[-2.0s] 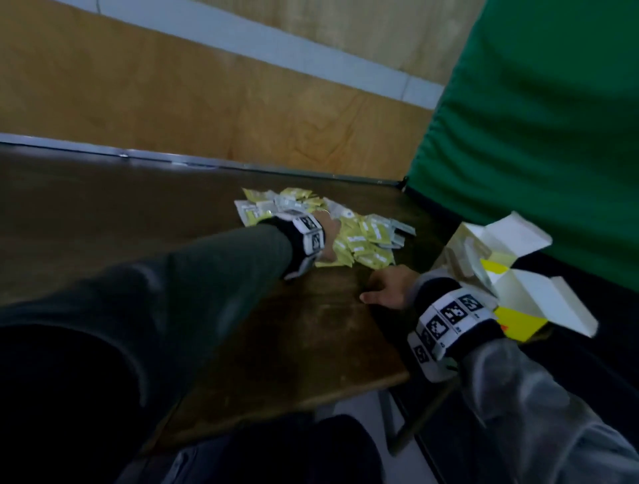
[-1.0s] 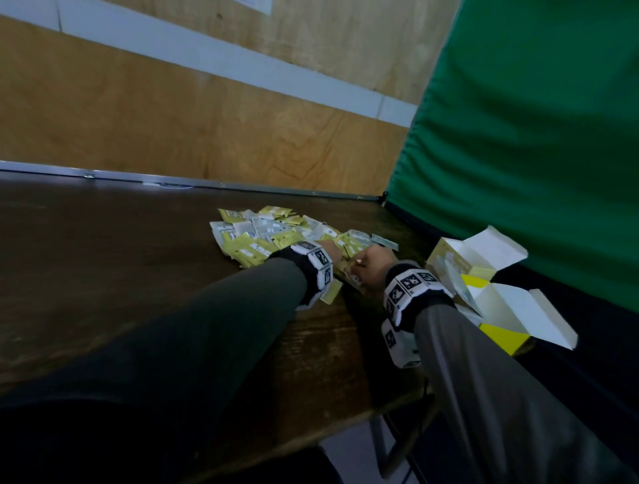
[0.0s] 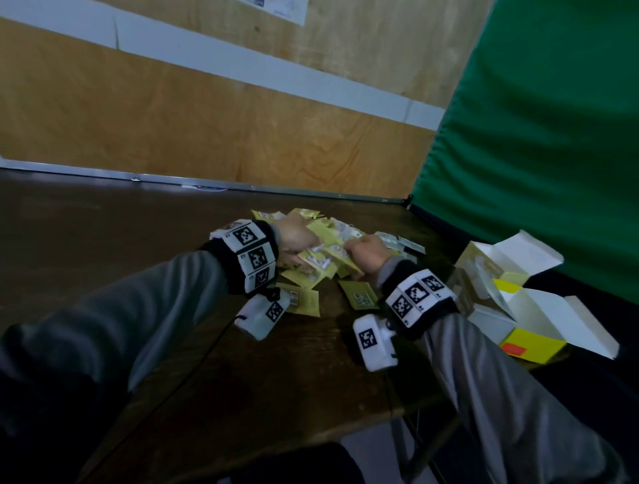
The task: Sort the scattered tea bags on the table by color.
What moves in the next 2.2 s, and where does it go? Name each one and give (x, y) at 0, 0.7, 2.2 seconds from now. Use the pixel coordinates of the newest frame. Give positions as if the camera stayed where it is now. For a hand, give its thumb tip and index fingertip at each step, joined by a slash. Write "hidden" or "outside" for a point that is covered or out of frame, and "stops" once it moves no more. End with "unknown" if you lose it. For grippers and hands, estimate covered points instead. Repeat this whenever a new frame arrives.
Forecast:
left hand: (323, 240)/(311, 228) (286, 282)/(286, 271) (312, 241)/(298, 214)
right hand: (343, 246)/(343, 255) (347, 297)/(370, 283) (373, 276)/(395, 265)

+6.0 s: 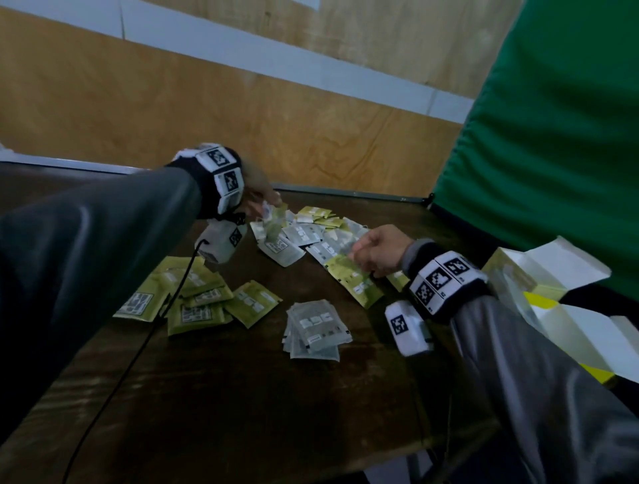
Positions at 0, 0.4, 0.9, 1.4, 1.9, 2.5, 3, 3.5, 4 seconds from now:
bunch of white unwrapped tea bags: hidden (273, 190) (281, 202) (291, 219) (270, 201) (262, 195) (268, 207) (242, 197) (244, 199)
white tea bag with yellow tag: hidden hidden hidden hidden hidden hidden (296, 175) (273, 218) hidden
left hand: (279, 205)/(271, 208) (274, 175)/(274, 187) (281, 187)/(285, 192) (284, 175)/(298, 195) (272, 189)/(284, 194) (249, 164)/(267, 180) (260, 173)/(273, 185) (238, 188)/(240, 196) (239, 193)/(242, 196)
right hand: (351, 259)/(352, 257) (326, 233)/(345, 232) (330, 240)/(342, 236) (316, 189)/(322, 182) (308, 192)/(301, 175) (326, 251)/(325, 246) (300, 177)/(298, 167) (275, 234)/(269, 216) (283, 251)/(285, 248)

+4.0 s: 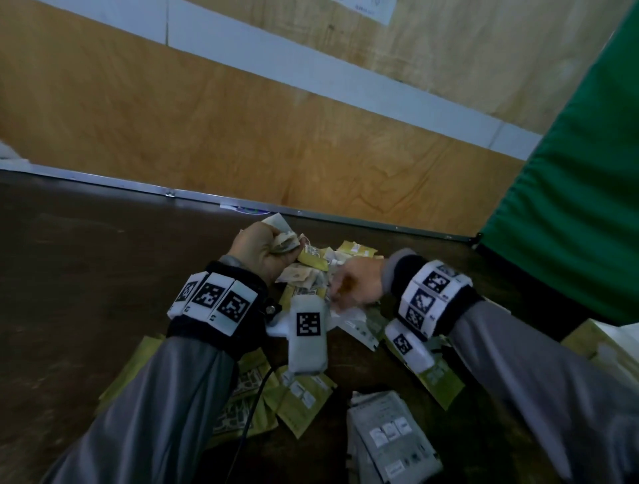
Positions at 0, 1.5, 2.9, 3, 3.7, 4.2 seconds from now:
bunch of white unwrapped tea bags: (283, 234) (250, 204) (204, 271) stops
handful of grey tea sachets: hidden hidden hidden hidden (413, 243) (414, 273)
left hand: (284, 232)/(284, 233) (261, 220)/(256, 214) (296, 246)/(286, 238) (301, 248)/(292, 243) (390, 243)/(390, 247) (393, 273)/(394, 275)
right hand: (332, 309)/(334, 304) (300, 270)/(298, 257) (311, 332)/(300, 281) (323, 321)/(312, 284) (404, 239)/(416, 230) (416, 235)/(430, 235)

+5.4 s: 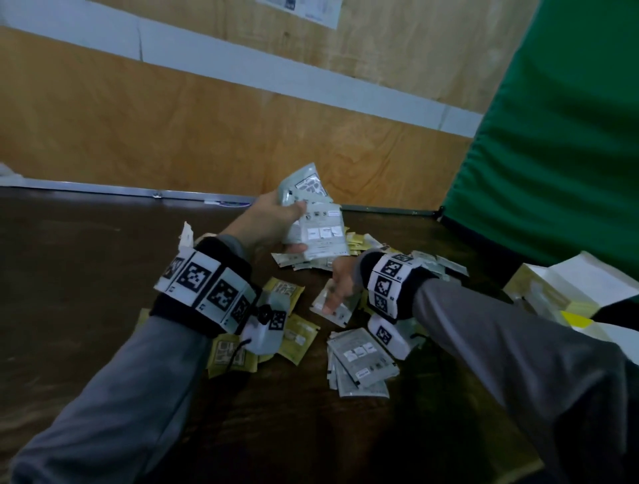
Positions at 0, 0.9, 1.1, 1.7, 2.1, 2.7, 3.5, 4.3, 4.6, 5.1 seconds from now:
handful of grey tea sachets: (313, 215) (396, 296) (404, 331) (344, 357) (374, 363) stops
few yellow tea sachets: hidden hidden hidden (397, 311) (392, 313) (392, 271) (234, 297) hidden hidden hidden
grey tea sachet: hidden hidden hidden hidden hidden hidden hidden (403, 271) (400, 235) (318, 232)
bunch of yellow tea sachets: hidden hidden hidden hidden hidden hidden hidden hidden (427, 262) (363, 257)
left hand: (307, 204)/(309, 206) (384, 290)/(370, 301) (345, 355)/(345, 317) (264, 344)/(288, 311) (341, 289)/(337, 271) (389, 283)/(362, 246) (248, 267)/(245, 255) (349, 248)/(339, 230) (350, 251)/(340, 234) (329, 226)/(331, 219)
right hand: (321, 312)/(330, 283) (397, 276)/(400, 275) (398, 314)/(407, 308) (326, 345)/(338, 343) (397, 327)/(402, 299) (381, 241)/(379, 259) (403, 299)/(416, 268) (419, 270)/(411, 264) (419, 232)/(417, 230) (337, 229)/(337, 217)

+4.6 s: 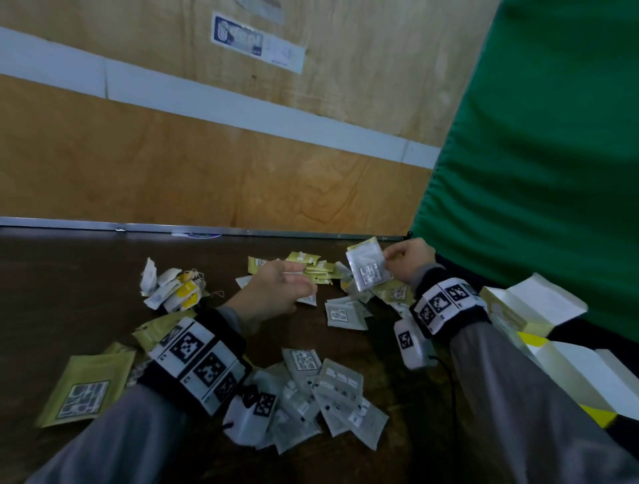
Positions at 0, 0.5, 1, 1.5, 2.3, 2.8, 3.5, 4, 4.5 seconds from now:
grey tea sachet: (367, 263) (286, 264) (188, 218) (182, 227) (311, 285) (351, 393) stops
yellow tea sachet: hidden (287, 239) (222, 208) hidden hidden hidden hidden hidden hidden
bunch of yellow tea sachets: (392, 290) (330, 289) (288, 270) (247, 280) hidden hidden hidden hidden hidden
fan of grey tea sachets: hidden hidden hidden hidden hidden (382, 290) (385, 289) (387, 289) (371, 261)
pair of grey tea sachets: (346, 313) (346, 313) (346, 313) (346, 313) (346, 313) (346, 313) (347, 317) (350, 295) (305, 283)
left hand: (316, 284)/(307, 266) (294, 260)/(296, 252) (196, 216)/(192, 208) (173, 220)/(180, 220) (271, 255)/(266, 251) (280, 277)/(275, 276) (349, 316)/(344, 292) (347, 297)/(336, 278) (303, 278)/(301, 269)
right hand: (384, 261)/(382, 259) (303, 262)/(303, 250) (267, 254)/(267, 247) (232, 276)/(235, 271) (306, 274)/(304, 282) (377, 296)/(387, 299) unknown

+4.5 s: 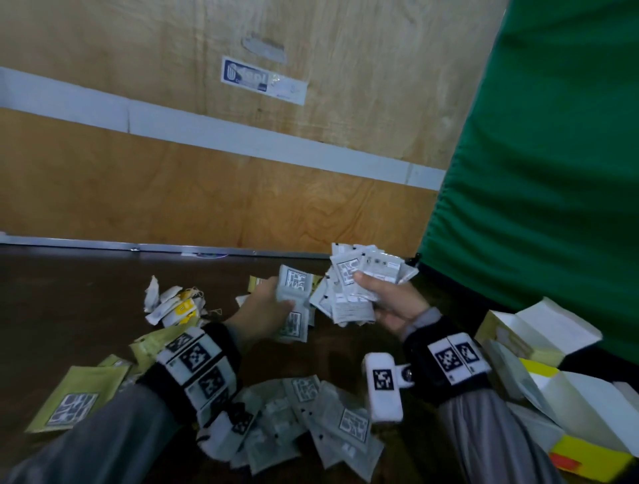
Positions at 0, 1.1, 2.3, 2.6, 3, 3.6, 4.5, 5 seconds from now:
pile of grey tea sachets: (305, 424) (302, 411) (309, 424) (337, 413) (319, 417) (300, 356) stops
pile of yellow tea sachets: (135, 361) (135, 361) (135, 361) (135, 361) (178, 372) (204, 391) (225, 365) (225, 365)
left hand: (293, 298)/(293, 288) (301, 385)/(289, 382) (262, 458)/(300, 383) (293, 447)/(308, 395) (99, 459)/(135, 367) (167, 449)/(203, 356) (212, 253)/(216, 254) (224, 252)/(230, 251)
right hand: (349, 278)/(353, 267) (330, 456)/(329, 392) (327, 478)/(317, 387) (374, 429)/(371, 374) (332, 450)/(331, 402) (210, 436)/(205, 378) (248, 307)/(236, 274) (253, 309)/(251, 296)

